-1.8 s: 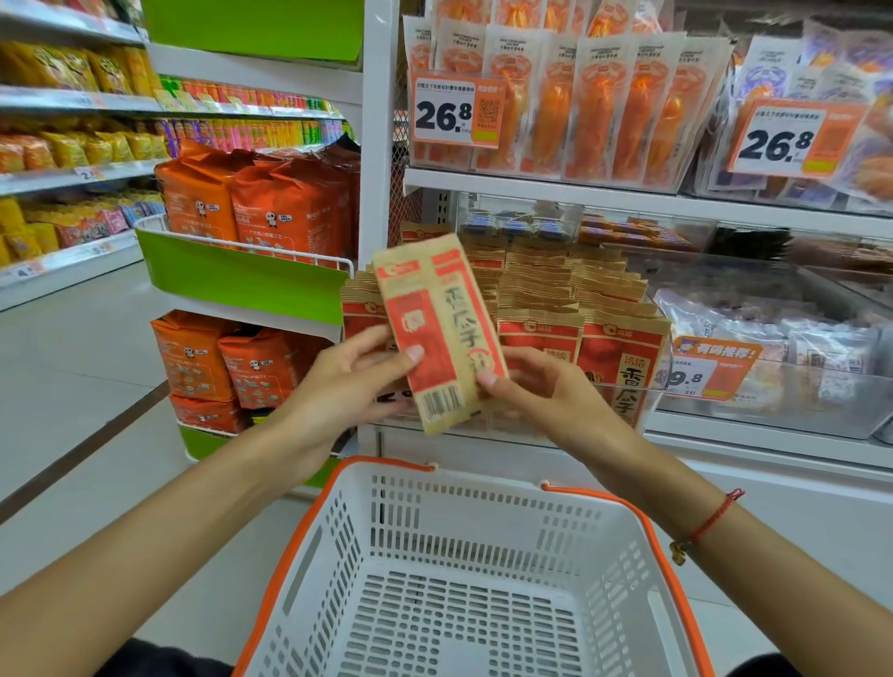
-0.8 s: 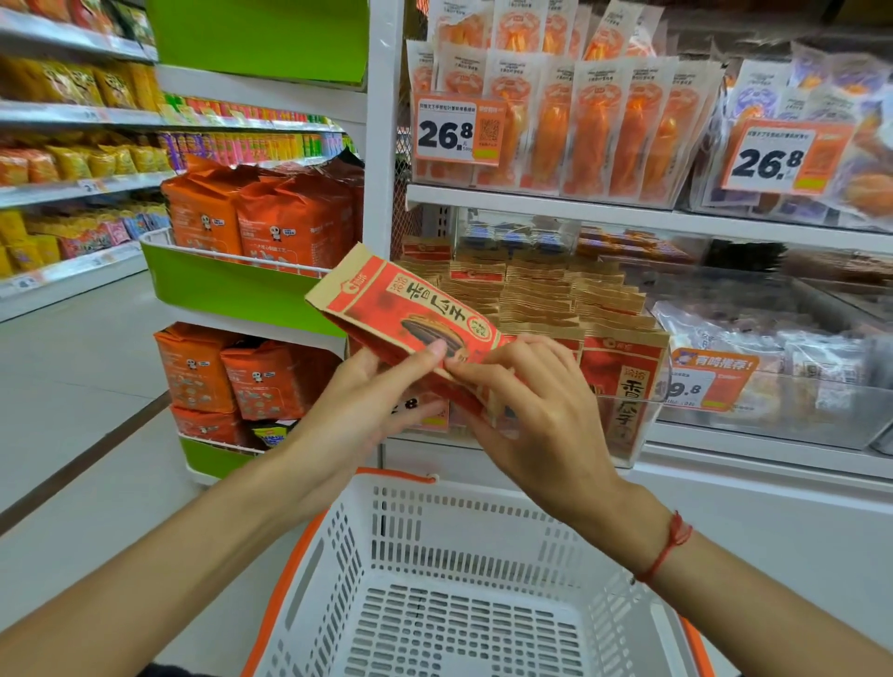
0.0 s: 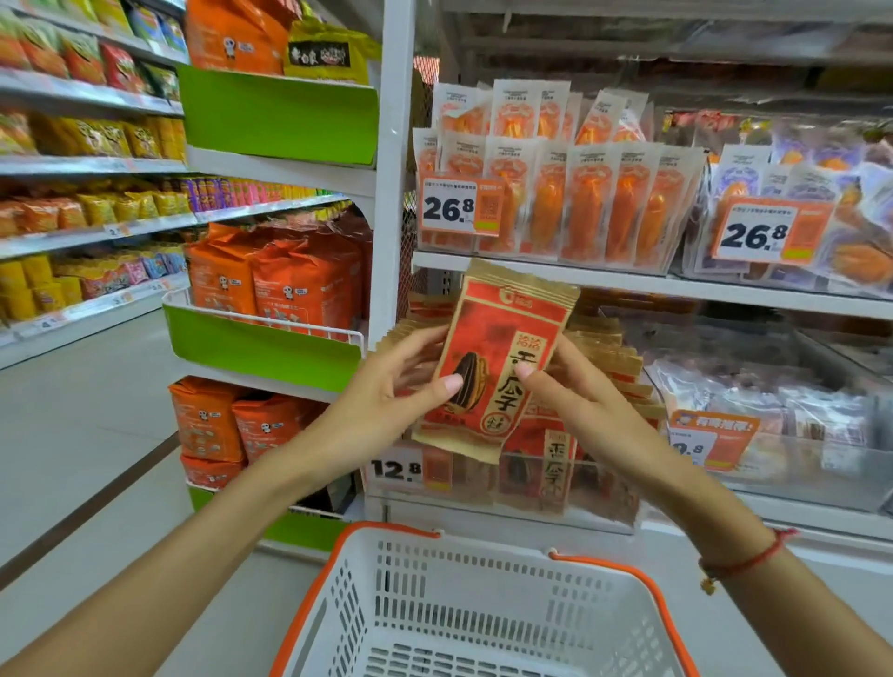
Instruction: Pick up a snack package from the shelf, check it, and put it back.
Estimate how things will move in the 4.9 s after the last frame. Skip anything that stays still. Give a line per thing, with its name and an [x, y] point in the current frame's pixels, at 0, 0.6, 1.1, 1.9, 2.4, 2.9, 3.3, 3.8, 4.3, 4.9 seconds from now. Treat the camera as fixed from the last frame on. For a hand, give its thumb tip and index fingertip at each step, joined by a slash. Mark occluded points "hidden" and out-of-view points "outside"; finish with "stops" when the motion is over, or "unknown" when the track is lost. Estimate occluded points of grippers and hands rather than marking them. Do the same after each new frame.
red and tan sunflower seed packet: [495, 363] [474, 285] [474, 301] [479, 338] [479, 345] [478, 344] [479, 347] hidden hidden hidden
red and tan sunflower seed packet: hidden hidden hidden hidden hidden hidden [481, 332] [482, 326] [481, 316] [498, 305]
left hand: [462, 377]/[469, 325] [449, 281]/[448, 262] [451, 285]/[449, 282] [467, 317]/[466, 316] [470, 330]/[468, 331] [467, 331]/[465, 332] [465, 312]/[468, 300] [464, 298]/[466, 299] [461, 307]/[465, 295] [472, 286]/[467, 261]
right hand: [513, 362]/[499, 325] [488, 292]/[481, 281] [486, 300]/[481, 295] [488, 323]/[490, 321] [485, 338]/[488, 338] [486, 339]/[489, 338] [500, 335]/[495, 342] [497, 327]/[502, 317] [510, 304]/[505, 302] [517, 302]/[513, 276]

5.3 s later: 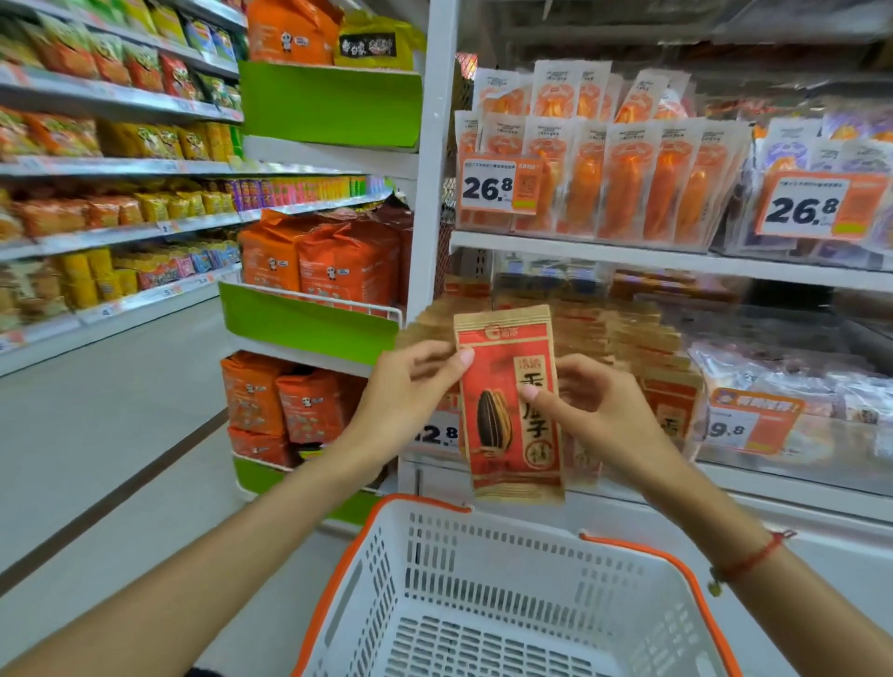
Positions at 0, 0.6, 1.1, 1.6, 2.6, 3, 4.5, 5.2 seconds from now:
red and tan sunflower seed packet: [509, 403] [510, 459] [527, 444] [487, 381] [489, 393] [505, 400] [475, 368] [539, 401]
left hand: [473, 348]/[482, 347] [501, 428]/[501, 420] [510, 428]/[512, 413] [467, 371]/[467, 363] [519, 404]/[522, 395] [500, 391]/[516, 379] [446, 356]/[451, 344] [485, 373]/[500, 371]
right hand: [524, 388]/[523, 368] [534, 392]/[527, 406] [562, 382]/[551, 388] [524, 439]/[525, 379] [486, 469]/[506, 397] [485, 442]/[541, 360] [532, 419]/[529, 370] [544, 413]/[507, 388]

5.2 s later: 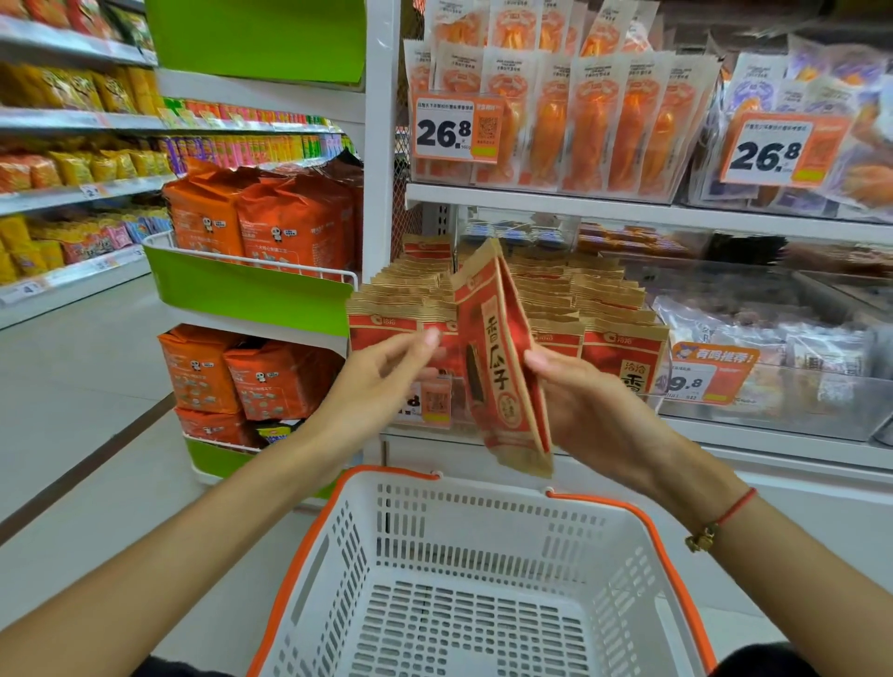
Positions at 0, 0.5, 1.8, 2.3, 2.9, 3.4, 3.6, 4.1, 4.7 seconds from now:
red and tan sunflower seed packet: [502, 359] [497, 351] [468, 235] [487, 249] [481, 266] [476, 275] [480, 281] hidden hidden
red and tan sunflower seed packet: hidden hidden hidden hidden hidden hidden [484, 265] [485, 264] [480, 233]
left hand: [444, 332]/[461, 330] [464, 362]/[449, 320] [436, 194]/[439, 213] [470, 218]/[468, 231] [458, 249]/[471, 240] [456, 255]/[460, 271] [467, 247]/[475, 238] [470, 250]/[472, 251] [458, 204]/[465, 202]
right hand: [507, 372]/[468, 348] [542, 336]/[489, 351] [489, 259]/[493, 244] [505, 241]/[501, 241] [494, 252]/[485, 253] [491, 268]/[481, 270] [497, 270]/[485, 266] [489, 275]/[490, 268] [488, 277]/[499, 271]

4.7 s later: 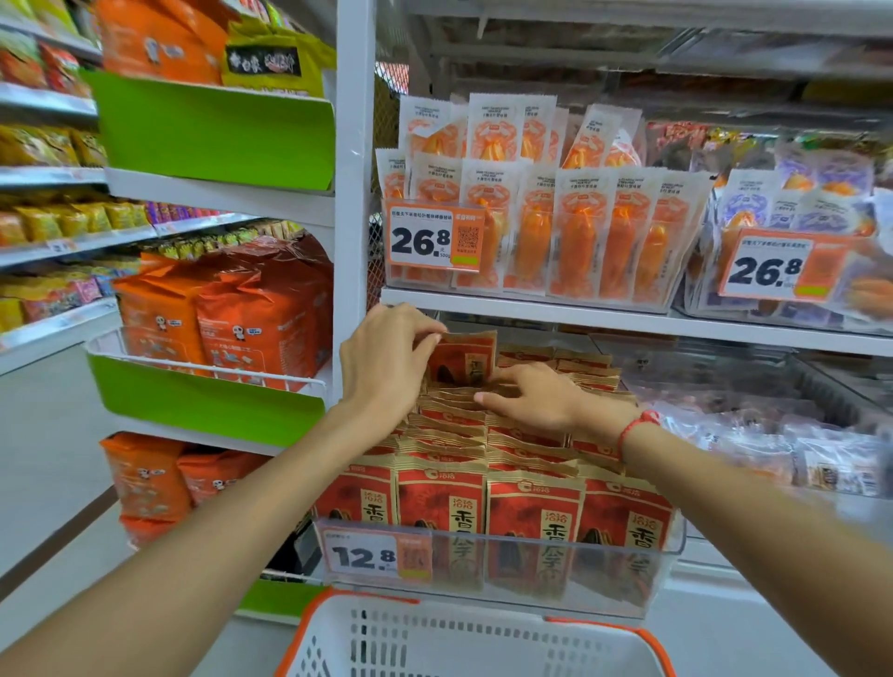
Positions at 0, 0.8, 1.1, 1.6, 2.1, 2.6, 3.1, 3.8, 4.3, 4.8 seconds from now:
red and tan sunflower seed packet: [462, 362] [461, 500] [436, 578] outside outside outside outside outside outside outside
left hand: [437, 321]/[446, 315] [425, 480]/[426, 447] [415, 540]/[420, 530] [447, 654]/[446, 637] outside/[425, 673] outside/[435, 664] [423, 668]/[425, 652] outside unknown
right hand: [472, 393]/[485, 377] [494, 477]/[483, 458] [455, 581]/[459, 521] [481, 606]/[492, 590] [475, 626]/[480, 655] [472, 617]/[467, 664] outside outside outside outside

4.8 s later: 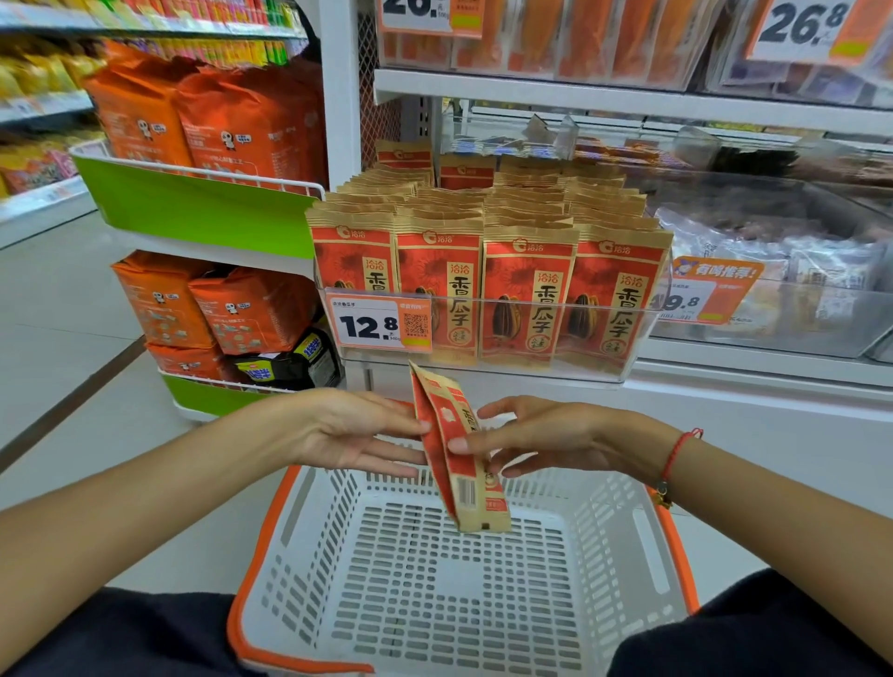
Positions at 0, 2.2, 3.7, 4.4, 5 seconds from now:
red and tan sunflower seed packet: [459, 449] [441, 474] [464, 58] [448, 144] [462, 175]
left hand: [424, 427]/[434, 432] [415, 456]/[417, 467] [418, 93]/[405, 67] [430, 131]/[413, 134] [441, 140]/[443, 141]
right hand: [452, 451]/[466, 426] [430, 470]/[446, 411] [507, 89]/[506, 51] [472, 162]/[472, 136] [484, 155]/[481, 160]

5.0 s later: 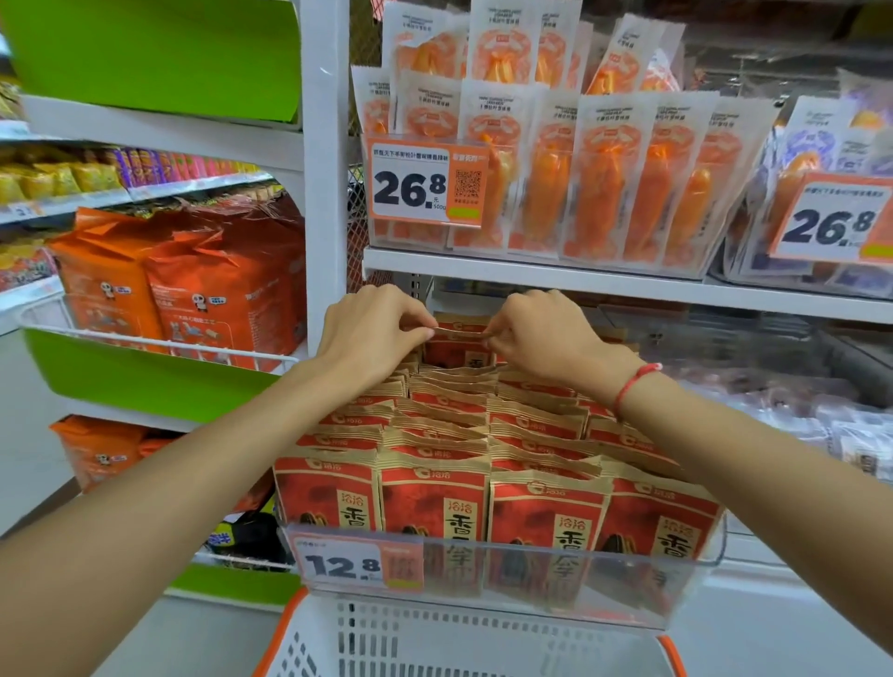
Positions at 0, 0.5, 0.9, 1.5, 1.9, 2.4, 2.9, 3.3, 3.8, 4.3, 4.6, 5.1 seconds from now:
red and tan sunflower seed packet: [461, 330] [461, 330] [461, 330] [461, 330] [460, 340] [461, 342] [463, 342] [459, 345] [466, 334] [460, 339] [463, 318] [478, 308]
left hand: [436, 319]/[438, 316] [437, 333]/[442, 331] [441, 339]/[427, 374] [437, 355]/[441, 344] [435, 351]/[438, 339] [426, 354]/[437, 356] [422, 353]/[435, 342] [420, 352]/[427, 337] [421, 346]/[424, 376] [420, 349]/[422, 363] [421, 348]/[428, 348] [419, 336]/[412, 287]
right hand: [484, 329]/[480, 329] [483, 334]/[484, 337] [475, 349]/[482, 342] [449, 345]/[457, 316] [468, 337]/[471, 327] [465, 333]/[468, 331] [478, 321]/[468, 325] [490, 338]/[468, 330] [488, 316]/[456, 305] [479, 340]/[465, 328] [484, 301]/[465, 297] [512, 294]/[491, 282]

